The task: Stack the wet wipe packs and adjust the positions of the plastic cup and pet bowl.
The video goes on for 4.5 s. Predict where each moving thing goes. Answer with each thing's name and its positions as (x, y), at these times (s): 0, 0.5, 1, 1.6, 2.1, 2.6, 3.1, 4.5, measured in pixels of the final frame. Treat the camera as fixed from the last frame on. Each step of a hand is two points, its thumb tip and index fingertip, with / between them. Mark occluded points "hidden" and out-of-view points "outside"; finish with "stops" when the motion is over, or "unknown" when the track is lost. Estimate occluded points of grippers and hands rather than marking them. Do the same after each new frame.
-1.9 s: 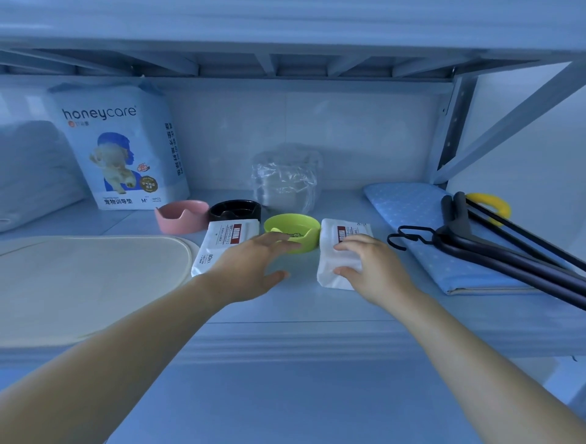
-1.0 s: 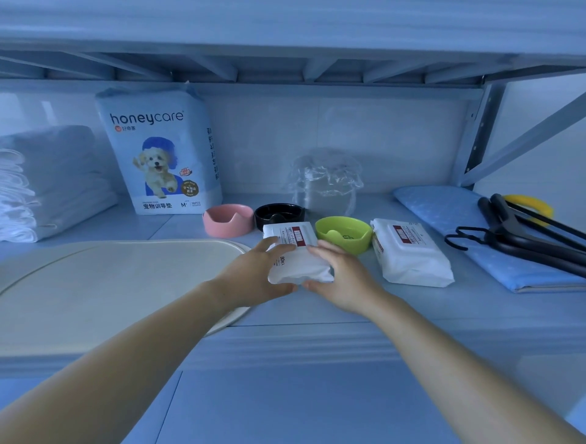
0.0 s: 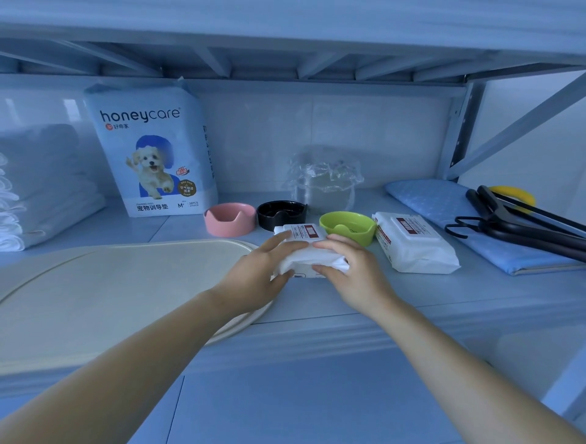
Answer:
white wet wipe pack with red label: (307, 249) (311, 250) (345, 204) (425, 208) (426, 208) (426, 210) (426, 205) (407, 181)
white wet wipe pack with red label: (415, 243) (415, 243) (415, 243) (415, 243) (415, 243) (415, 243) (415, 243) (407, 213)
left hand: (290, 270)/(306, 240) (287, 269)/(306, 237) (309, 227)/(337, 194) (392, 232)/(421, 206) (423, 256)/(420, 216) (413, 264)/(418, 215) (413, 257)/(423, 211) (398, 217)/(402, 184)
right hand: (315, 265)/(314, 245) (331, 274)/(322, 243) (355, 230)/(355, 197) (438, 233)/(433, 208) (425, 255)/(438, 216) (423, 257)/(448, 212) (437, 256)/(449, 217) (422, 204)/(409, 189)

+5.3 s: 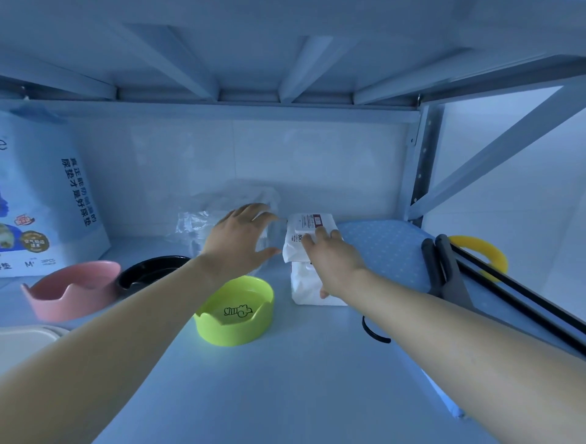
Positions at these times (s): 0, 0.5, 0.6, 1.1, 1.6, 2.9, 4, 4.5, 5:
white wet wipe pack with red label: (309, 235) (309, 228) (308, 226) (306, 223) (302, 221) (301, 221) (302, 218) (296, 214) (290, 214)
white wet wipe pack with red label: (313, 284) (310, 271) (309, 269) (309, 265) (306, 260) (312, 252) (314, 248) (307, 244) (299, 248)
left hand: (280, 246)/(277, 213) (266, 238)/(262, 205) (259, 237)/(255, 205) (257, 233)/(256, 210) (258, 232)/(256, 210) (235, 241)/(243, 206) (232, 235)/(244, 207) (232, 236)/(245, 206) (230, 231)/(247, 206)
right hand: (327, 291)/(312, 234) (326, 271)/(311, 233) (326, 269)/(311, 233) (324, 261)/(311, 230) (321, 257)/(306, 226) (290, 260)/(301, 235) (300, 262)/(316, 249) (291, 264)/(305, 248) (295, 225)/(302, 203)

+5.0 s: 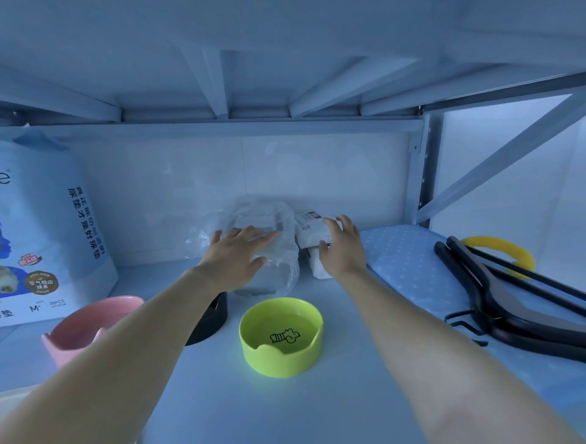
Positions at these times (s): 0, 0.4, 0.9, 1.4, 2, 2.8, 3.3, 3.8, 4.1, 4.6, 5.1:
white wet wipe pack with red label: (317, 229) (315, 228) (315, 227) (322, 225) (322, 230) (323, 229) (324, 229) stops
clear plastic cup in plastic wrap: (255, 245) (254, 246) (256, 244) (256, 244) (256, 245) (253, 244) (253, 244) (252, 245) (257, 247) (260, 245) (270, 245)
left hand: (263, 252)/(278, 225) (265, 259)/(278, 224) (268, 260)/(281, 224) (269, 260)/(281, 224) (270, 261)/(281, 223) (265, 263)/(278, 223) (266, 265)/(278, 222) (264, 265)/(279, 224) (255, 254)/(269, 217) (243, 244)/(251, 228) (261, 237)/(265, 231)
right hand: (324, 239)/(327, 216) (327, 240)/(326, 230) (316, 249)/(315, 220) (324, 227)/(324, 223) (329, 263)/(324, 225) (338, 288)/(324, 242) (316, 281)/(320, 239) (315, 272)/(316, 225) (283, 252)/(276, 224) (299, 226)/(297, 219) (343, 267)/(338, 227)

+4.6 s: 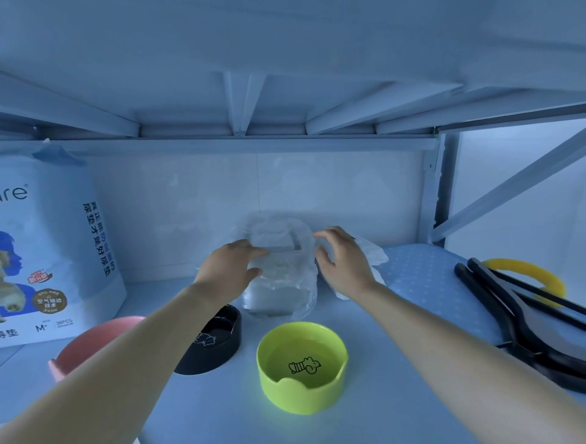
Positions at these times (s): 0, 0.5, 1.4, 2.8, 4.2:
white wet wipe pack with red label: (364, 250) (346, 247) (343, 246) (352, 249) (352, 249)
clear plastic cup in plastic wrap: (277, 265) (287, 266) (284, 265) (290, 264) (286, 260)
left hand: (260, 264)/(268, 247) (278, 257)/(282, 250) (279, 257)/(285, 245) (284, 259)/(291, 251) (282, 301)/(293, 266)
right hand: (318, 247)/(315, 238) (360, 288)/(355, 246) (348, 286)/(348, 247) (301, 271)/(301, 250) (307, 289)/(316, 252)

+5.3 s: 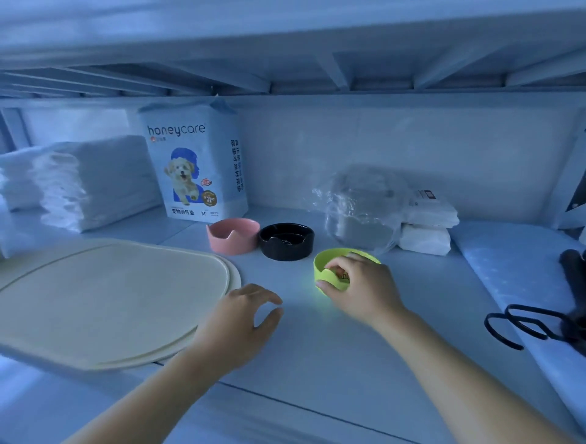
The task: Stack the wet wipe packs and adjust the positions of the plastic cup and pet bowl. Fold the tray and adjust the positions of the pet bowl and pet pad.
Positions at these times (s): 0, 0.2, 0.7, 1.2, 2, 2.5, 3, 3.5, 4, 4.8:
lime green pet bowl: (346, 271) (346, 272) (347, 273) (348, 273) (324, 271) stops
cream silicone tray mats: (110, 300) (110, 300) (110, 300) (82, 305) (41, 299) (49, 291) (34, 287) (10, 284) outside (7, 286)
left hand: (282, 307)/(285, 301) (285, 325)/(289, 314) (289, 328)/(289, 310) (237, 307)/(235, 299) (129, 254)/(137, 259) (52, 260)/(58, 263) (60, 256)/(48, 256) (78, 263)/(81, 249) (60, 288)/(85, 236) (57, 301)/(84, 286)
right hand: (316, 278)/(326, 270) (323, 280)/(327, 271) (330, 279)/(330, 272) (299, 297)/(297, 283) (175, 274)/(180, 259) (102, 266)/(113, 256) (93, 269)/(95, 261) (96, 270)/(123, 257) (108, 276)/(115, 267) (122, 278)/(131, 277)

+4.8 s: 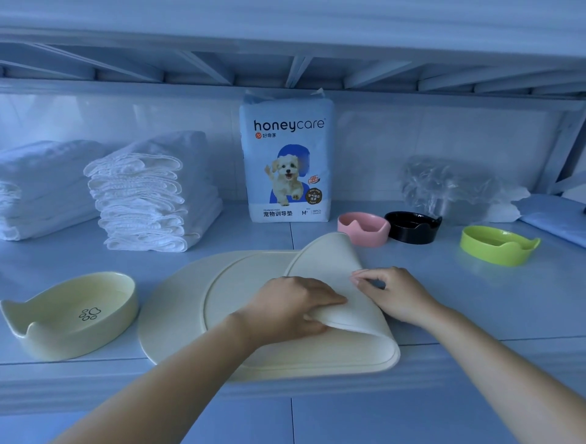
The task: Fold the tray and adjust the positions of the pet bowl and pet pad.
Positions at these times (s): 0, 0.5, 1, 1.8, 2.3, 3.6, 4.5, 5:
cream silicone tray mats: (279, 313) (276, 312) (241, 316) (236, 315) (246, 316) (317, 229) stops
pink pet bowl: (363, 229) (363, 229) (363, 229) (363, 229) (363, 229) (358, 228) (367, 230) (395, 235)
black pet bowl: (413, 227) (413, 227) (413, 227) (413, 227) (413, 227) (413, 227) (424, 233) (455, 241)
left hand: (327, 318)/(347, 295) (282, 294)/(297, 290) (186, 327)/(206, 320) (151, 315)/(195, 309) (244, 286)/(250, 266) (340, 234)/(341, 216) (382, 234)/(378, 234) (413, 241)/(412, 242)
right hand: (354, 281)/(349, 281) (340, 273)/(330, 268) (265, 292)/(261, 279) (255, 282)/(250, 278) (269, 266)/(278, 254) (364, 235)/(355, 216) (419, 240)/(414, 233) (453, 249)/(447, 241)

